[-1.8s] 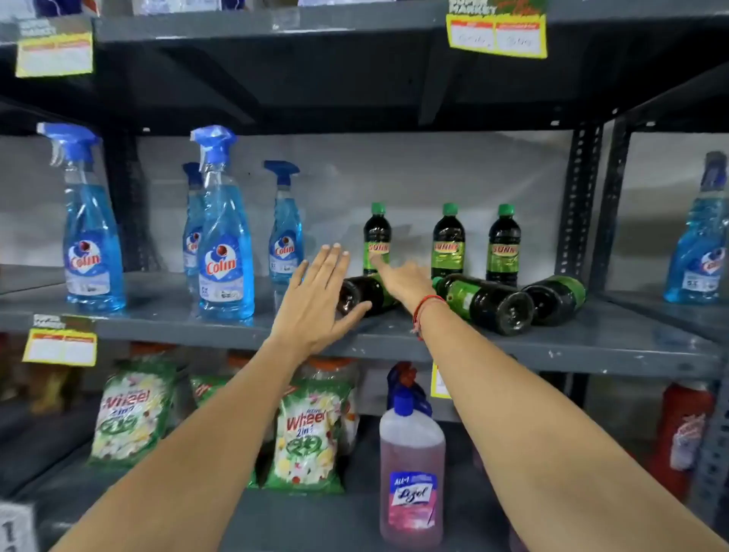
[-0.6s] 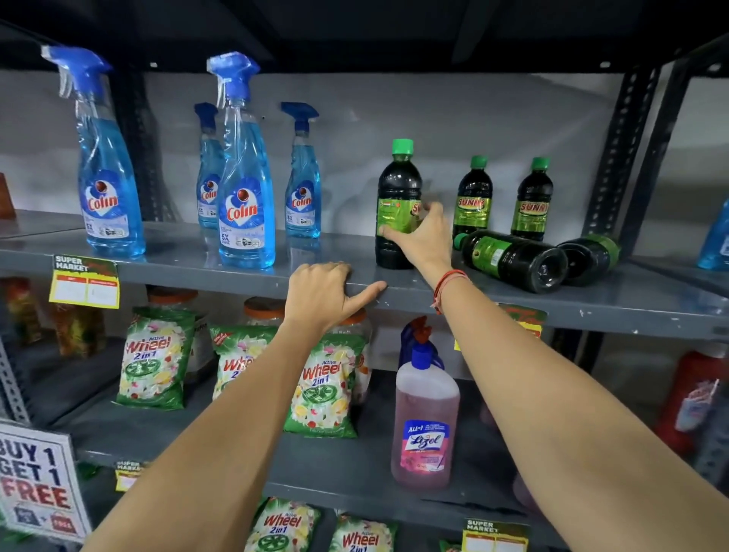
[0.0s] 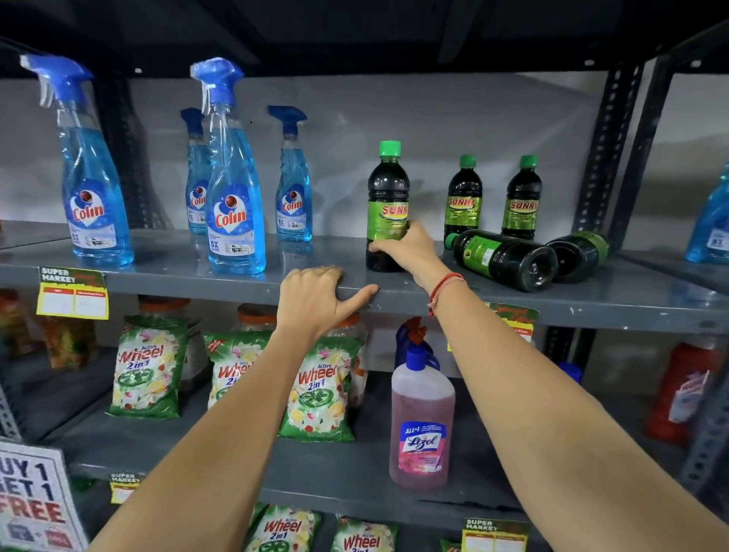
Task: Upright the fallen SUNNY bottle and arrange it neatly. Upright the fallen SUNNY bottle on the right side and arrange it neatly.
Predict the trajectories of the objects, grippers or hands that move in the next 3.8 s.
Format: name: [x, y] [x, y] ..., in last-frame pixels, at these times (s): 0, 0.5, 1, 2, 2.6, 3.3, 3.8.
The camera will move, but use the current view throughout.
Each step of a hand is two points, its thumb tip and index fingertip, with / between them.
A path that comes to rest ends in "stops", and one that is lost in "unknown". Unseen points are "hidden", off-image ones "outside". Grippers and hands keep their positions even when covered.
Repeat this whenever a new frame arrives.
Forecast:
dark SUNNY bottle with green cap: [501, 258] [501, 258] [501, 258] [484, 256] [482, 212] stops
left hand: [373, 283]/[334, 287] [374, 283]/[334, 285] [374, 286]/[334, 289] [464, 265]/[445, 242] [473, 280]/[438, 303] [473, 278]/[448, 292] [471, 277]/[446, 289]
right hand: [364, 245]/[386, 231] [357, 243]/[388, 229] [356, 250]/[381, 236] [453, 234]/[479, 224] [463, 212]/[488, 210] [460, 238]/[503, 211] [467, 249]/[483, 238]

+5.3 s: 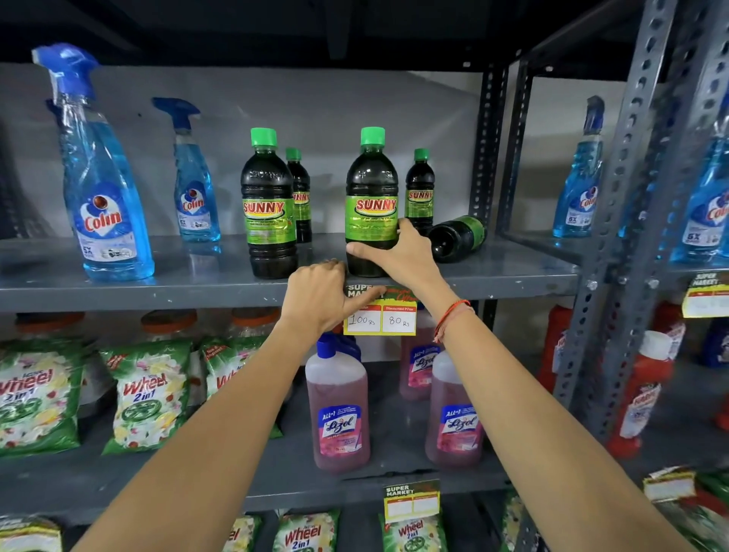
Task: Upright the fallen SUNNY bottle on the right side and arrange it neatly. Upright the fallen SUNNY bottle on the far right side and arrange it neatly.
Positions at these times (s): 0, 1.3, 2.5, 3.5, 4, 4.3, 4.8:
dark SUNNY bottle with green cap: [457, 238] [453, 238] [456, 203] [458, 205] [456, 207] [459, 207] [463, 207]
left hand: [382, 287]/[337, 281] [466, 273]/[427, 290] [470, 274]/[430, 288] [476, 280]/[430, 282] [465, 264]/[432, 245] [469, 266]/[446, 246] [466, 267]/[444, 244]
right hand: [351, 245]/[381, 229] [447, 216]/[454, 227] [429, 239]/[461, 216] [455, 231]/[465, 218] [462, 251]/[464, 233] [466, 250]/[464, 234] [467, 243]/[481, 223]

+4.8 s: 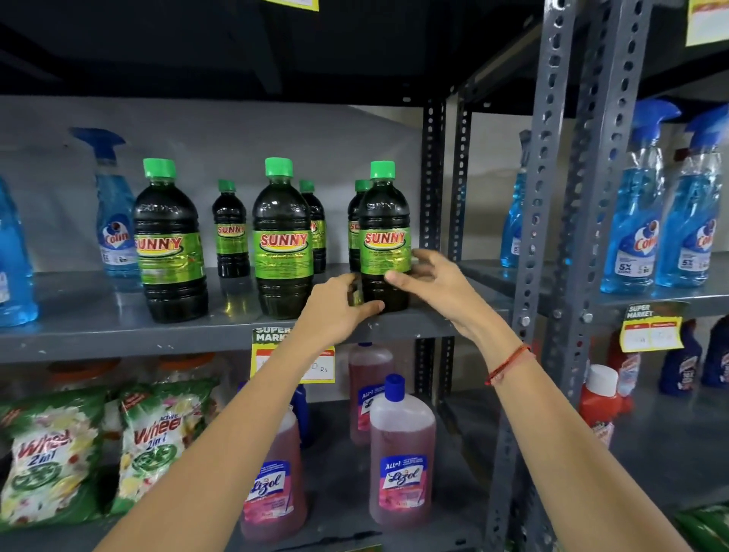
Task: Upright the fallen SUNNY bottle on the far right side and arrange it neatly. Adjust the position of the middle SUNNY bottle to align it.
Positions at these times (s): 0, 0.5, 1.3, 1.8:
left hand: [385, 303]/[366, 278] [293, 312]/[258, 246] [283, 315]/[256, 251] [168, 321]/[156, 263]
right hand: [385, 278]/[406, 254] [268, 290]/[305, 240] [284, 271]/[320, 234] [117, 275]/[174, 239]

